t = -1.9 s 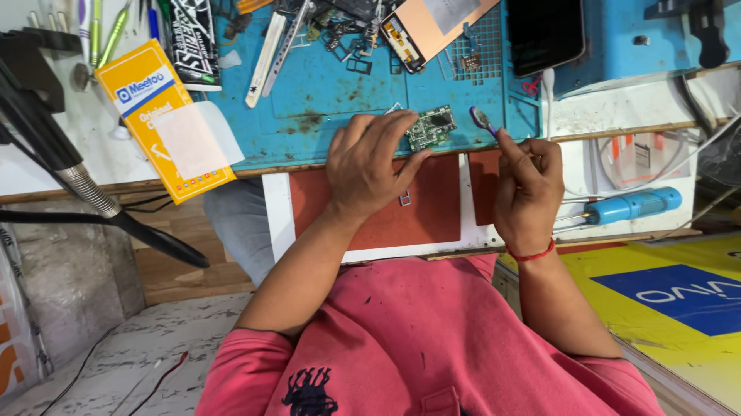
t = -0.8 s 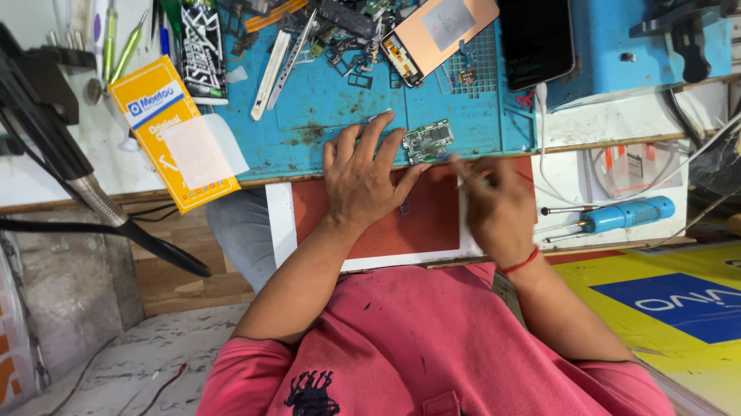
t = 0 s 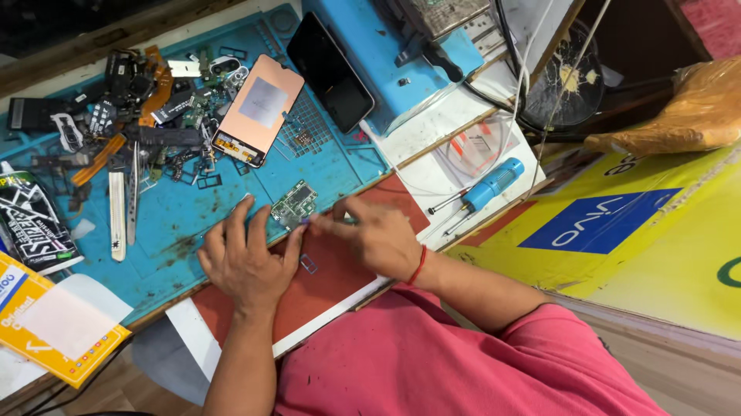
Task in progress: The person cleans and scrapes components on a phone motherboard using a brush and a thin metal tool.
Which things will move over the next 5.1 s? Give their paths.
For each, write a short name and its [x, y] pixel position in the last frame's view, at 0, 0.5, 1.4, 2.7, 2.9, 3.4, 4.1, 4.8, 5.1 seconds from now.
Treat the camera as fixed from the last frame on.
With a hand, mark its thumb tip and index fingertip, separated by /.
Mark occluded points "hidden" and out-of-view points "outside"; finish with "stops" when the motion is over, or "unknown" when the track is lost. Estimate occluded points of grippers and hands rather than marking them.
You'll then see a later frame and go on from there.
purple toothbrush: [313, 218] [315, 216] [322, 194] [302, 203] [309, 193] [325, 190] [326, 216] [323, 201] [327, 206]
right hand: [350, 223]/[317, 210] [352, 222]/[317, 208] [350, 213]/[319, 197] [341, 217]/[304, 206] [341, 211]/[310, 203] [354, 212]/[324, 198] [352, 237]/[324, 209] [345, 226]/[320, 202] [353, 225]/[325, 205]

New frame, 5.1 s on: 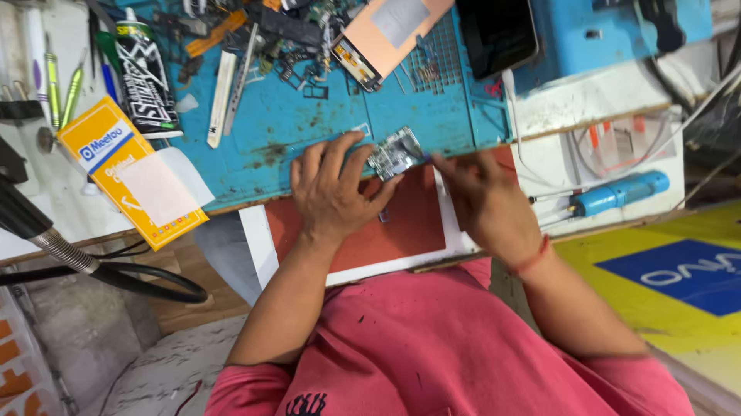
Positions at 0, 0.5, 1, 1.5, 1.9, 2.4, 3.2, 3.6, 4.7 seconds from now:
purple toothbrush: [430, 158] [417, 145] [426, 138] [420, 154] [396, 178] [424, 154] [391, 152] [379, 152] [420, 157]
left hand: [395, 175]/[366, 150] [395, 173]/[364, 149] [395, 173]/[364, 149] [395, 171]/[365, 147] [388, 176]/[366, 148] [393, 177]/[367, 143] [375, 181]/[330, 134] [373, 177]/[339, 145] [394, 187]/[367, 176]
right hand: [450, 188]/[429, 157] [447, 181]/[413, 157] [447, 181]/[422, 153] [443, 188]/[415, 159] [442, 197]/[407, 173] [460, 169]/[420, 156] [433, 174]/[405, 157] [422, 172]/[395, 155] [443, 182]/[415, 160]

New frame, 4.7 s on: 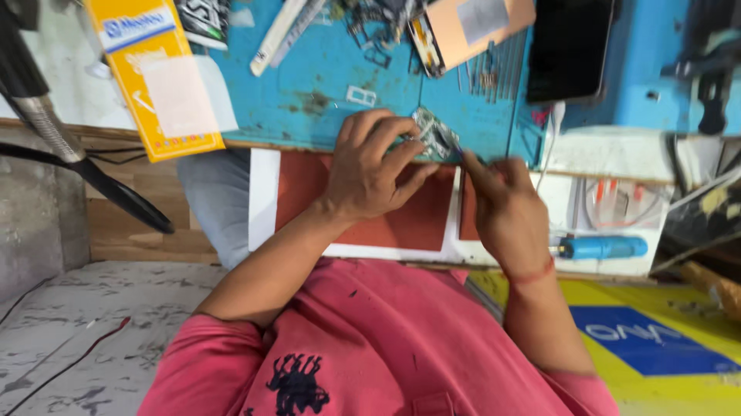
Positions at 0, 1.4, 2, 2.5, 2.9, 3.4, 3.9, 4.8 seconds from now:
purple toothbrush: [461, 150] [434, 129] [464, 159] [473, 149] [448, 154] [436, 149] [429, 152] [454, 129]
left hand: [434, 170]/[415, 149] outside [443, 156]/[407, 111] [432, 163]/[430, 94] [419, 166]/[415, 111] [421, 162]/[406, 117] [422, 154]/[407, 111] [427, 151]/[410, 109]
right hand: [473, 182]/[456, 151] [455, 166]/[443, 141] [483, 183]/[467, 153] [493, 181]/[478, 150] [473, 181]/[458, 151] [462, 181]/[445, 147] [459, 185]/[445, 149] [467, 173]/[450, 139]

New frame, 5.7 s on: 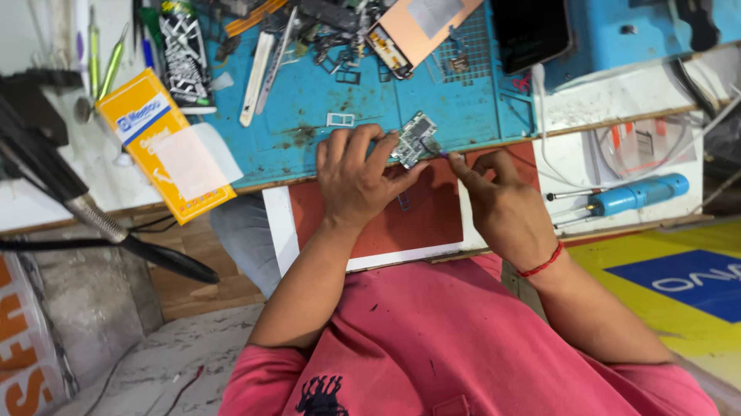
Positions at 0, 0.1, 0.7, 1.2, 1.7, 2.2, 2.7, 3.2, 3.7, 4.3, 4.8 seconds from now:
purple toothbrush: [446, 156] [423, 131] [437, 141] [432, 139] [432, 142] [424, 166] [427, 165] [429, 152] [428, 137] [429, 151] [423, 122]
left hand: [420, 162]/[393, 137] [419, 164]/[394, 140] [416, 166]/[389, 144] [415, 161]/[384, 135] [413, 167]/[387, 139] [411, 165]/[387, 137] [412, 167]/[389, 140] [414, 167]/[387, 134] [415, 168]/[387, 137] [393, 172]/[401, 139] [393, 165]/[386, 158]
right hand: [471, 175]/[446, 146] [459, 165]/[433, 134] [456, 176]/[435, 150] [458, 172]/[429, 149] [458, 176]/[429, 153] [460, 190]/[426, 164] [462, 177]/[439, 157] [463, 173]/[434, 145] [460, 159]/[430, 142] [465, 162]/[431, 148] [479, 141]/[444, 126]

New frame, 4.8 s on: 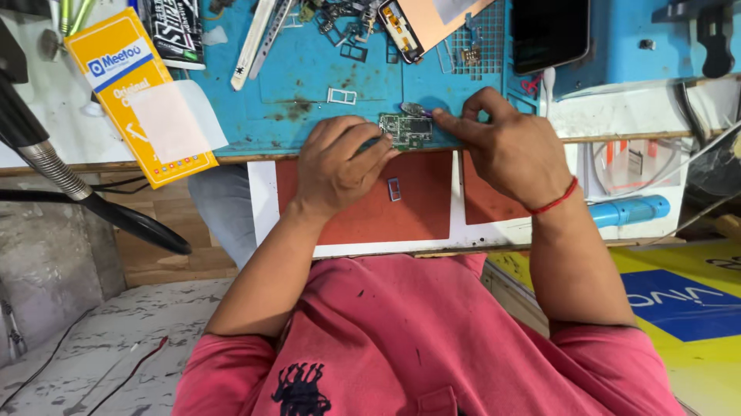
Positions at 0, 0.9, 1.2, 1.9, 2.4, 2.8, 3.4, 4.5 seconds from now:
green phone motherboard: [405, 131] [410, 139] [410, 137] [413, 141] [412, 133] [411, 132] [418, 128] [420, 126]
purple toothbrush: [430, 113] [448, 149] [418, 139] [428, 165] [423, 189] [441, 136] [420, 154] [450, 139]
left hand: [395, 155]/[389, 147] [389, 152]/[391, 145] [394, 149]/[388, 142] [391, 154]/[386, 149] [396, 150]/[385, 147] [399, 152]/[388, 147] [409, 157]/[397, 123] [413, 152]/[393, 126]
right hand: [484, 140]/[451, 120] [477, 163]/[450, 144] [464, 162]/[431, 144] [472, 183]/[441, 157] [466, 202]/[435, 182] [464, 172]/[434, 145] [450, 180]/[433, 146] [454, 169]/[443, 142]

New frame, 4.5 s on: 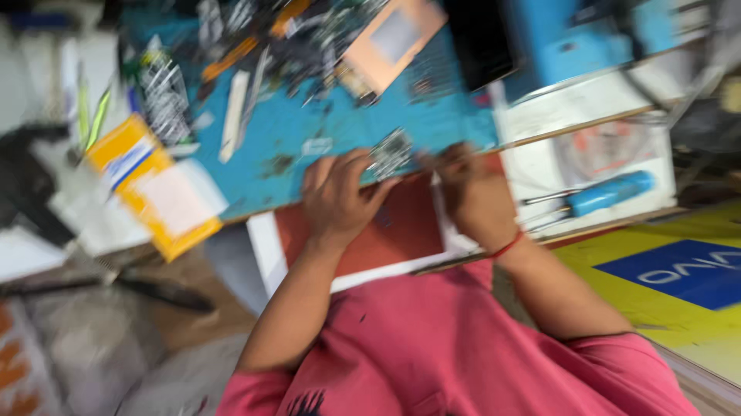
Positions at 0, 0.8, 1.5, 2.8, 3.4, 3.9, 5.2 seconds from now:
purple toothbrush: [421, 158] [408, 150] [395, 167] [405, 165] [410, 164] [392, 139] [405, 155]
left hand: [391, 178]/[365, 160] [393, 171]/[365, 157] [394, 161]/[372, 142] [398, 168]/[372, 150] [392, 174]/[362, 156] stops

